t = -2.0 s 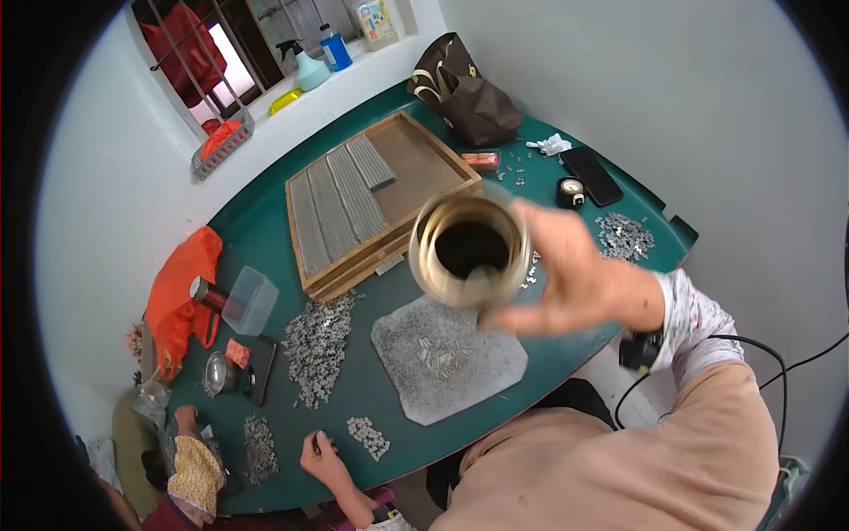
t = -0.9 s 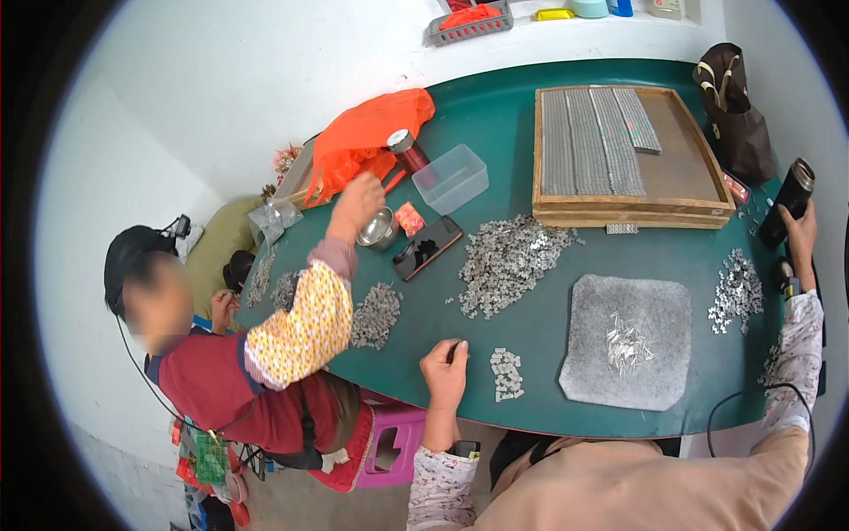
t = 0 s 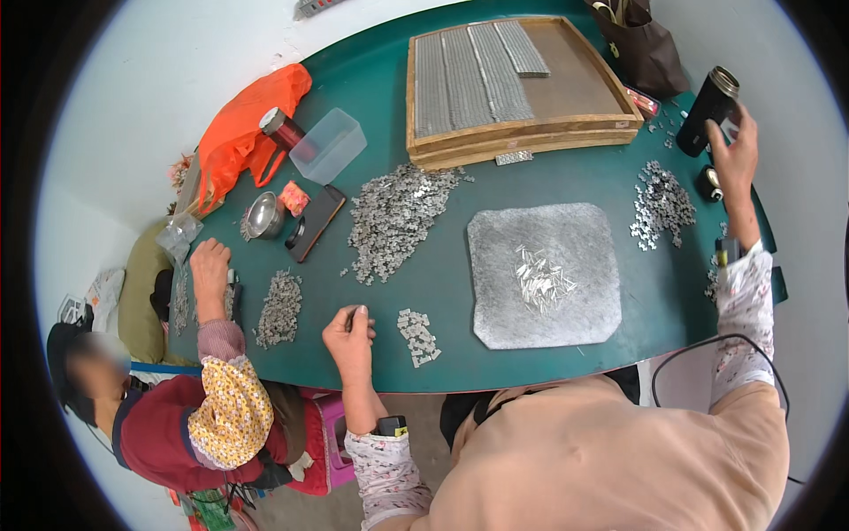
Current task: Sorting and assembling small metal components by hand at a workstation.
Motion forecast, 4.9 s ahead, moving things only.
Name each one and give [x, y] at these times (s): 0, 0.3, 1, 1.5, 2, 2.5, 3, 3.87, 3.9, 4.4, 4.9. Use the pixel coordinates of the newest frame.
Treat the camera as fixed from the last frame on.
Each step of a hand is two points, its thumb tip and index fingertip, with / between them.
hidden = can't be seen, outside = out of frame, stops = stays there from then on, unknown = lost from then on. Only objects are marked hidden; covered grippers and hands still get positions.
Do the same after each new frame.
metal watch band segment: [350, 320] [365, 279] [394, 312] [389, 311] [412, 274] [417, 244] [414, 241] [404, 244] [406, 243] [415, 246] [426, 247]
left hand: [363, 308]/[366, 310] [379, 274]/[380, 271] [404, 317]/[401, 301] [397, 312]/[397, 304] [425, 278]/[422, 267] [425, 237]/[428, 239] [422, 241]/[421, 230] [412, 241]/[414, 239] [415, 241]/[417, 239] [424, 244]/[427, 244] [430, 246]/[434, 245]
right hand: [713, 120]/[735, 102] [610, 260]/[610, 240] [498, 274]/[487, 260] [429, 318]/[421, 306] [429, 265]/[430, 257] [452, 231]/[452, 226] [444, 211]/[443, 199] [462, 237]/[456, 230] [461, 238]/[457, 231] [458, 239]/[450, 232] [446, 242]/[445, 233]

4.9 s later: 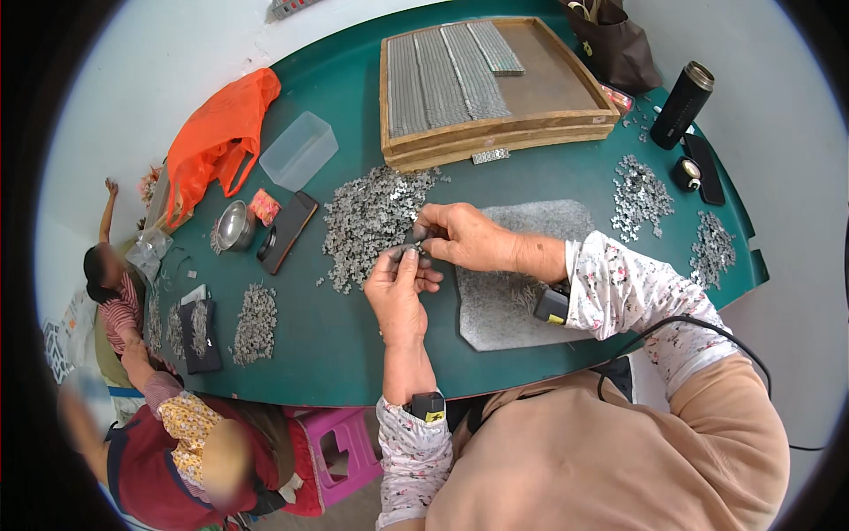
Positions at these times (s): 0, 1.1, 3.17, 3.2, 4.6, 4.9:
metal watch band segment: [406, 251] [381, 259] [454, 276] [456, 276] [474, 282] [476, 282]
left hand: [410, 249]/[414, 249] [385, 253]/[395, 251] [460, 276]/[465, 274] [461, 276]/[466, 275] [477, 284]/[481, 277] [478, 285]/[482, 278]
right hand: [427, 245]/[425, 236] [427, 237]/[421, 227] [497, 277]/[505, 267] stops

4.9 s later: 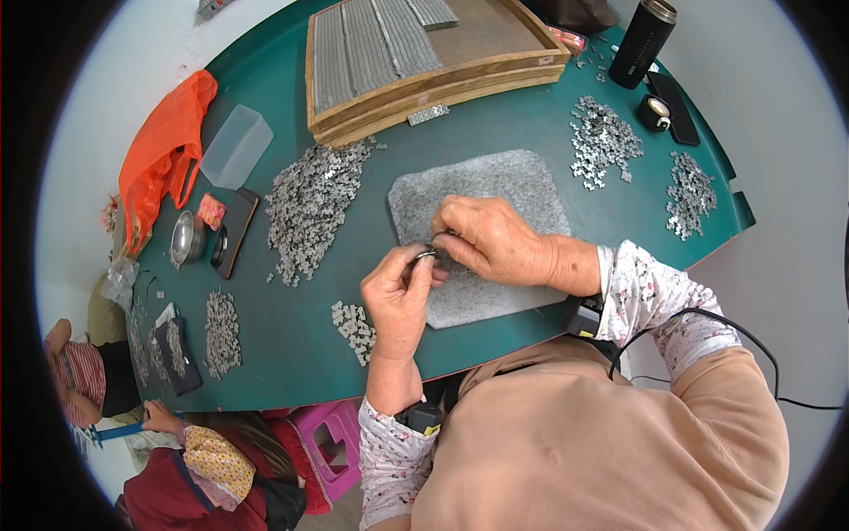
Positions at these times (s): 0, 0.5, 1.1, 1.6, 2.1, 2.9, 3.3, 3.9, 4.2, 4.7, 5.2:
metal watch band segment: [424, 254] [426, 255] [413, 251] [406, 250] [412, 251] [428, 257] [421, 253] [421, 255] [360, 249] [337, 252] [343, 250]
left hand: [427, 257]/[430, 248] [429, 259]/[433, 252] [416, 252]/[426, 248] [408, 250]/[418, 249] [414, 253]/[424, 250] [432, 258]/[439, 255] [427, 255]/[434, 254] [415, 254]/[424, 255] [346, 249]/[361, 250] [306, 266]/[343, 254] [336, 252]/[346, 252]
right hand: [440, 246]/[446, 233] [442, 248]/[444, 234] [433, 258]/[425, 239] [464, 232]/[458, 223] [461, 252]/[465, 243] [438, 249]/[440, 235] [436, 259]/[427, 237] [431, 270]/[411, 242] [391, 215]/[380, 195] [348, 206]/[342, 199] [365, 212]/[357, 206]

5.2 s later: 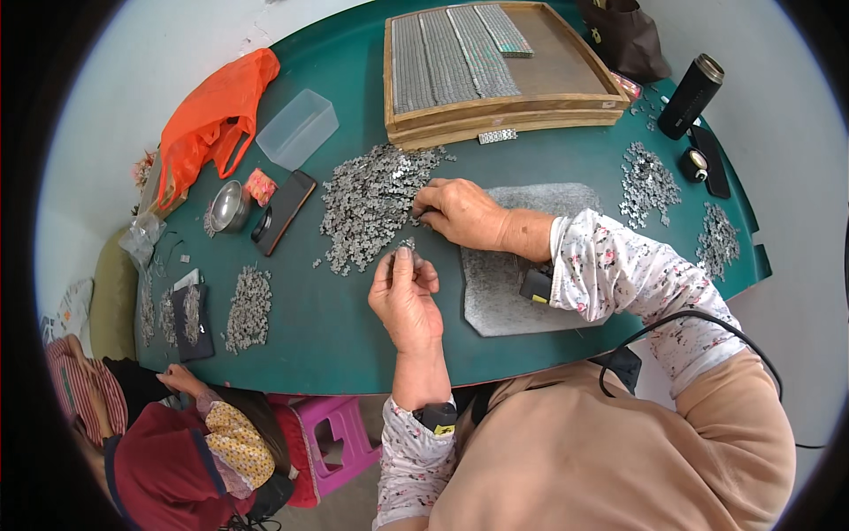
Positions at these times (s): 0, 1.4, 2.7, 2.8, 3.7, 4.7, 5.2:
metal watch band segment: [406, 247] [449, 253] [478, 266] stops
left hand: [399, 248]/[408, 249] [453, 254]/[457, 250] [485, 268]/[490, 267] stops
right hand: [428, 216]/[420, 209] [473, 249]/[469, 238] [546, 243]/[530, 231] [559, 244]/[543, 234] [531, 225]/[520, 221] [543, 235]/[534, 227] [541, 234]/[537, 223]

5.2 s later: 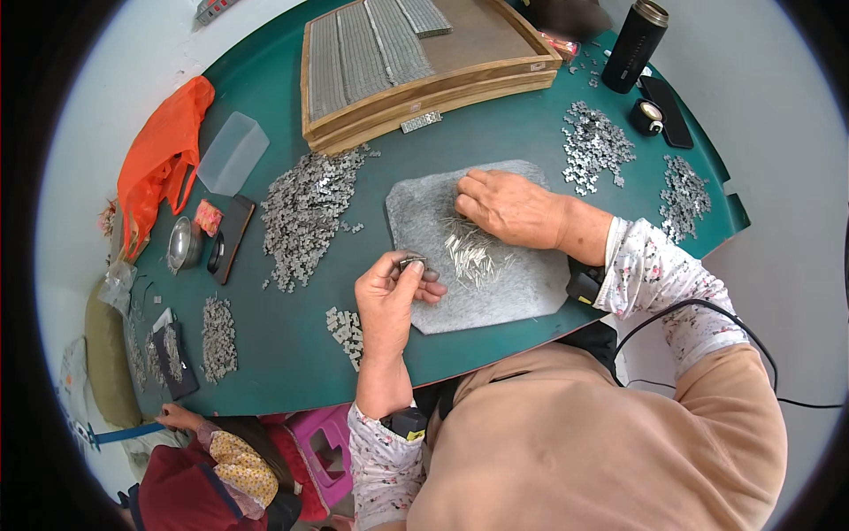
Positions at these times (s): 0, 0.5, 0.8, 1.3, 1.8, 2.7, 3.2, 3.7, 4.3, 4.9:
metal watch band segment: [409, 262] [409, 262] [409, 262] [402, 262] [389, 259] [346, 257] [394, 257] [435, 243] [427, 241] [444, 248]
left hand: [418, 263]/[422, 259] [414, 263]/[418, 255] [414, 262]/[419, 255] [407, 263]/[414, 256] [390, 260]/[403, 257] [341, 257]/[355, 253] [402, 259]/[406, 254] [443, 243]/[452, 240] [437, 243]/[444, 240] [452, 248]/[457, 241]
right hand: [478, 218]/[471, 207] [430, 247]/[431, 240] [424, 253]/[423, 248] [424, 268]/[419, 248] [410, 268]/[403, 255] [370, 228]/[364, 218] [422, 254]/[418, 240] [502, 195]/[494, 187] [474, 216]/[470, 207] [469, 236]/[458, 226]

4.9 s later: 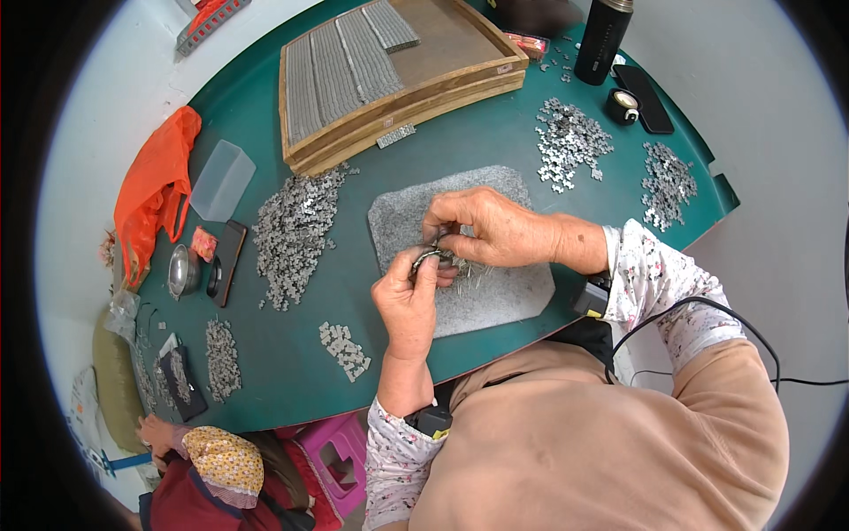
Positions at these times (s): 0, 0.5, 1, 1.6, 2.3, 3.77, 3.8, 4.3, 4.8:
metal watch band segment: [424, 258] [429, 263] [428, 257] [429, 254] [434, 254] [431, 241] stops
left hand: [433, 257]/[437, 250] [438, 259]/[440, 253] [438, 258]/[444, 254] [420, 254]/[430, 258] [429, 253]/[439, 257] [400, 229]/[438, 238] [400, 229]/[438, 238] [439, 241]/[444, 242] [442, 241]/[446, 237]
right hand: [447, 244]/[435, 235] [449, 253]/[442, 246] [453, 255]/[442, 240] [443, 267]/[431, 238] [449, 264]/[443, 242] [518, 187]/[521, 179] [509, 196]/[512, 186] [507, 206]/[501, 196] [515, 218]/[505, 209]

